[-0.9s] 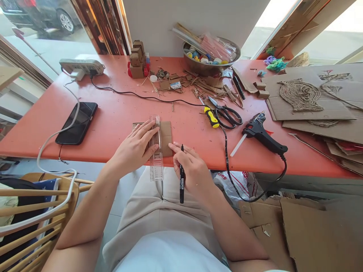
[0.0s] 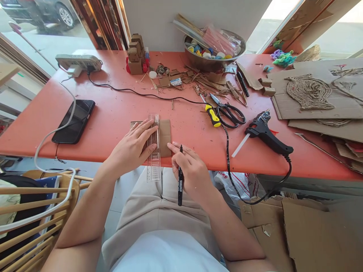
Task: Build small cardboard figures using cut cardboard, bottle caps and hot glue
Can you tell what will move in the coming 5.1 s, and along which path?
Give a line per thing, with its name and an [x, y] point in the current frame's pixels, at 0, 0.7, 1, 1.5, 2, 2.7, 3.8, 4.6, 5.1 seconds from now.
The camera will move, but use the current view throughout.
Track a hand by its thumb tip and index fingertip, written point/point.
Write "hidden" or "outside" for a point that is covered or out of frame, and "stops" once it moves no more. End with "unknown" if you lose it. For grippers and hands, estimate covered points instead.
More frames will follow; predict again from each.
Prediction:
black marker pen: [180, 175] [180, 176] [193, 161] [178, 121] [178, 117] [176, 114] [176, 141] [180, 139] [182, 156]
right hand: [175, 160]/[162, 164] [176, 160]/[165, 165] [171, 135]/[170, 139] [156, 112]/[159, 116] [158, 115]/[164, 117] [157, 116]/[163, 117] [158, 141]/[163, 144] [158, 139]/[165, 142] [160, 152]/[167, 156]

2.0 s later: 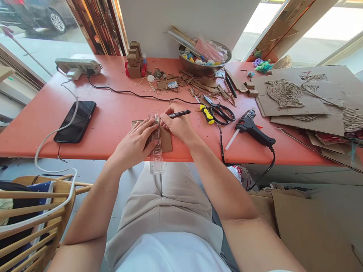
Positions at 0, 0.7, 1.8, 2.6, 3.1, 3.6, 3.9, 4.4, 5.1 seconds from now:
clear plastic ruler: [155, 144] [155, 144] [155, 143] [155, 143] [155, 143] [154, 144] [146, 137] [130, 119] [130, 123]
black marker pen: [177, 115] [175, 113] [178, 136] [180, 134] [183, 147] [194, 151] [197, 142] [184, 128] [184, 128]
left hand: [153, 139]/[157, 127] [153, 139]/[158, 127] [154, 139]/[159, 126] [154, 139]/[159, 127] [153, 139]/[158, 126] [152, 138]/[156, 125] [142, 132]/[148, 121] [125, 119]/[129, 114] [186, 141]/[184, 149]
right hand: [158, 115]/[164, 117] [156, 115]/[162, 117] [159, 138]/[164, 140] [159, 136]/[166, 138] [161, 148]/[168, 151] [164, 148]/[173, 151] [187, 132]/[182, 131] [195, 137]/[188, 138] [191, 139]/[181, 151]

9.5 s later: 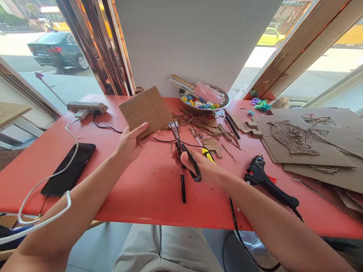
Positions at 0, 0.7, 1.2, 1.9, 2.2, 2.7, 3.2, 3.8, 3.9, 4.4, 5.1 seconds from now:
rectangular cardboard piece: [146, 113] [151, 116] [154, 118] [152, 117] [152, 116] [151, 115] [152, 115] [153, 116] [154, 116] [154, 126] [156, 127]
black-handled scissors: [183, 150] [181, 155] [183, 154] [183, 153] [183, 153] [179, 154] [183, 153] [183, 152] [183, 152] [182, 157] [181, 157]
left hand: [148, 124]/[144, 117] [153, 127]/[148, 121] [157, 131]/[152, 122] [159, 133]/[153, 124] [160, 133]/[154, 124] [160, 132]/[153, 125] [164, 136]/[154, 140] [170, 139]/[158, 142] [168, 136]/[159, 140] [162, 131]/[153, 116] [162, 133]/[152, 116]
right hand: [180, 151]/[177, 161] [171, 152]/[177, 161] [168, 155]/[174, 161] [170, 152]/[177, 160] [167, 153]/[180, 158] [166, 149]/[184, 159] [170, 147]/[186, 161] [171, 146]/[189, 160] stops

